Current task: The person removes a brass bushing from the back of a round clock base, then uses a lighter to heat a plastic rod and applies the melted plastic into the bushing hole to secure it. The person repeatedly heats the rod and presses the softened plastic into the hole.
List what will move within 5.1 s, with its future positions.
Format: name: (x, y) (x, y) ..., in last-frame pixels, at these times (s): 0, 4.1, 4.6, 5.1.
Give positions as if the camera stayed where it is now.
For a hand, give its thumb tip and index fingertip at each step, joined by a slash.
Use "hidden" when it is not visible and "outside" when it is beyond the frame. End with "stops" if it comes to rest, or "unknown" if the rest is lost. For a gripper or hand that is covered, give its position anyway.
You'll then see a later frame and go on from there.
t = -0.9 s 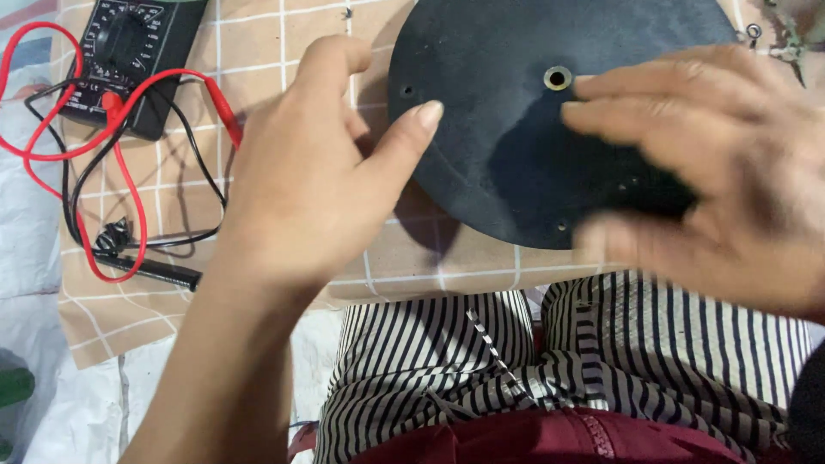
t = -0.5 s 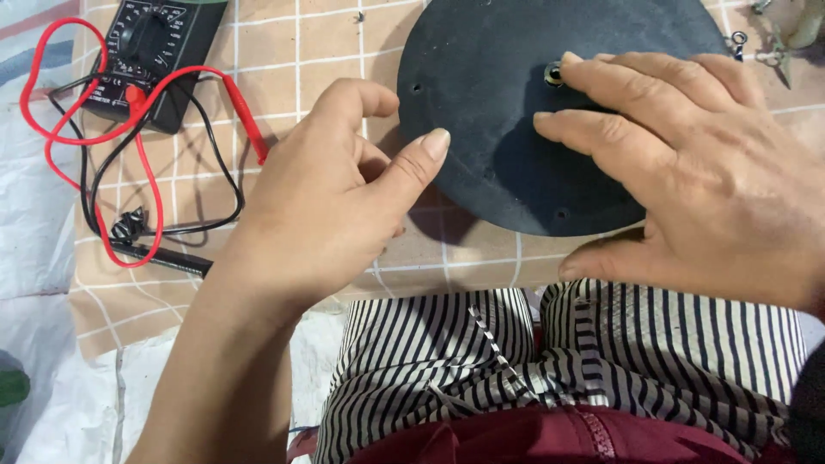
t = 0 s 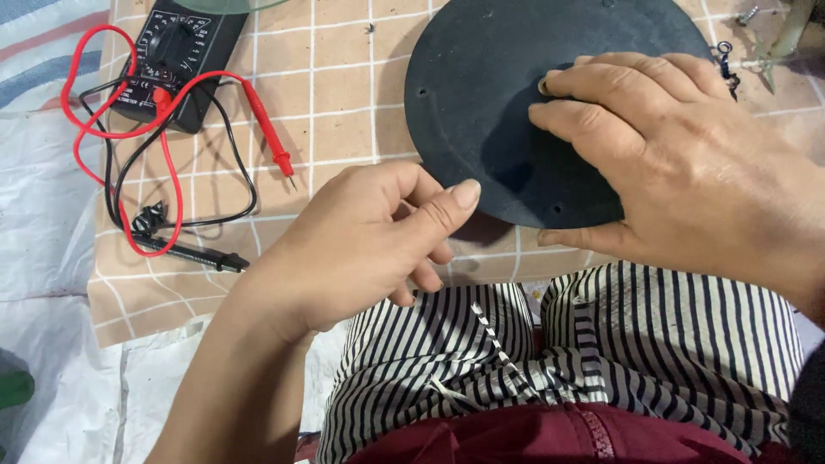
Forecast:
round black-backed clock base: (554, 90) hidden hidden (769, 40)

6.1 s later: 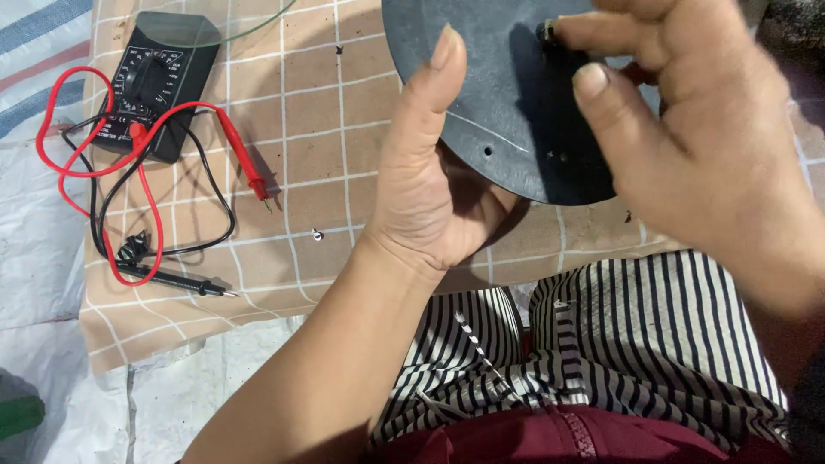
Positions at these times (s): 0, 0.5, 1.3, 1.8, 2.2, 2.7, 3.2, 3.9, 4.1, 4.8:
round black-backed clock base: (535, 58) (534, 58) (523, 50) (522, 52) (525, 49) (519, 47) (516, 40) (506, 64) stops
small brass bushing: (548, 31) (552, 37) (539, 36) (538, 33) (536, 33) (520, 34) (520, 27) (498, 61) stops
left hand: (452, 36)/(529, 29) (459, 62)/(518, 38) (428, 56)/(506, 21) (411, 54)/(513, 20) (412, 48)/(513, 26) (420, 31)/(499, 30) (430, 20)/(473, 22) (448, 99)/(372, 42) (462, 77)/(446, 62) (487, 72)/(482, 73)
right hand: (587, 76)/(607, 3) (565, 47)/(571, 16) (557, 37)/(555, 44) (558, 35)/(553, 47) (563, 38)/(567, 54) (537, 29)/(537, 43) (534, 19)/(535, 35) (511, 53)/(524, 48) (521, 52)/(530, 54) (530, 50)/(511, 58)

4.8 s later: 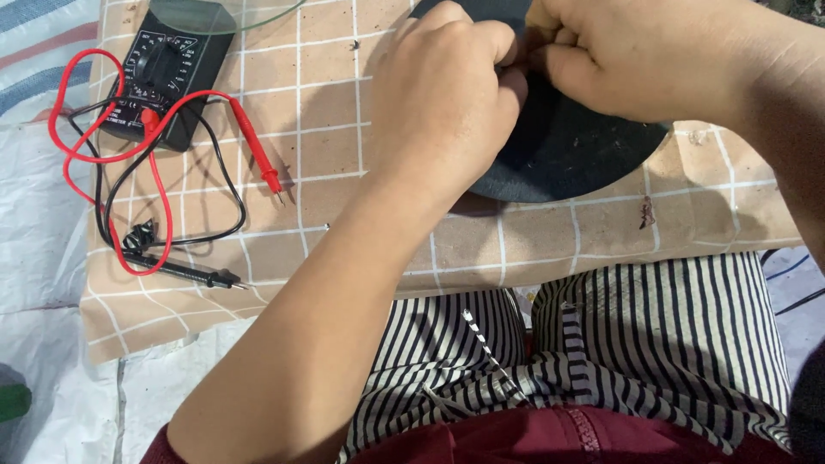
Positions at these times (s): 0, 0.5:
right hand: (560, 55)/(537, 63) (564, 37)/(557, 57)

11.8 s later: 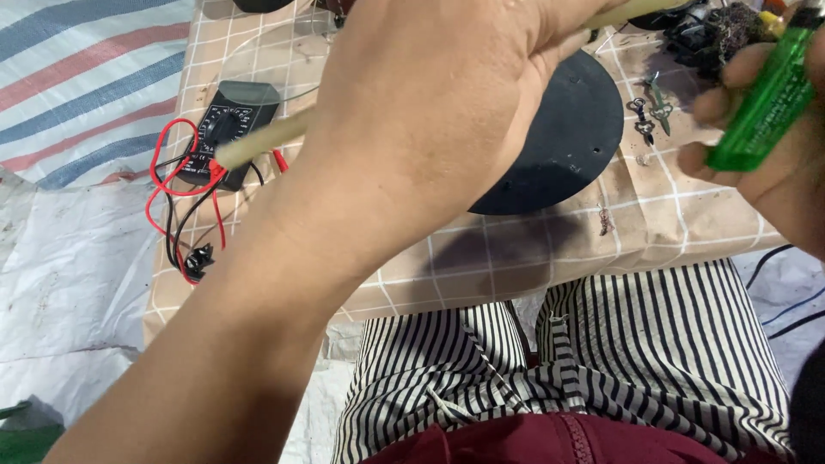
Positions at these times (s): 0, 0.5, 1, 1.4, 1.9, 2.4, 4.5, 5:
pale yellow plastic rod: (451, 71) (457, 39) (459, 25) (463, 27) (463, 28) (464, 26) (328, 119) hidden
green lighter: (766, 98) (721, 85) (688, 84) (682, 84) (694, 79) (697, 78) (679, 125) (642, 134)
right hand: (804, 57)/(725, 68) (777, 49)/(721, 38) (753, 14)/(626, 78) (735, 42)/(620, 88) (754, 35)/(625, 88) (757, 28)/(625, 91) (661, 118)/(666, 93) unknown

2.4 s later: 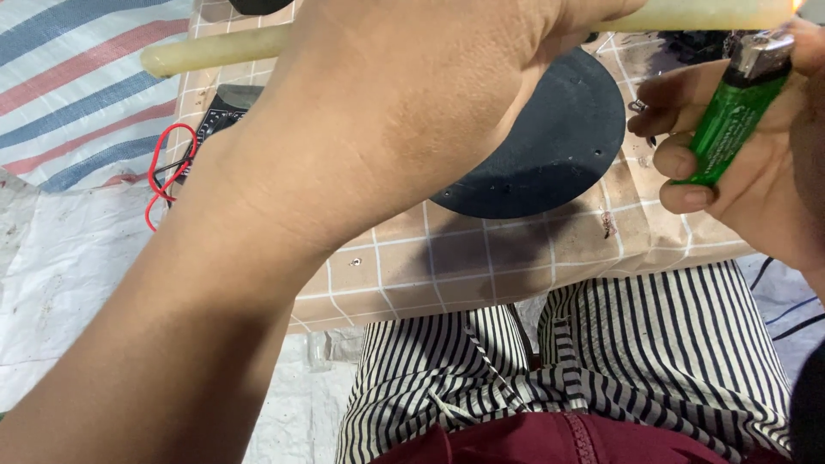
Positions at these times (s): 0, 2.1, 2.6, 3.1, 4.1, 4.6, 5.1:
pale yellow plastic rod: (464, 28) (323, 131) hidden hidden (599, 82) (623, 73) (626, 75)
green lighter: (732, 113) (694, 139) (654, 147) (654, 147) hidden hidden hidden
left hand: (401, 102)/(412, 102) (392, 111)/(419, 100) (434, 82)/(410, 99) (475, 122)/(481, 114) (490, 126)/(480, 132) (490, 124)/(482, 132) (487, 130)/(487, 127)
right hand: (779, 35)/(634, 98) (670, 123)/(675, 96) unknown

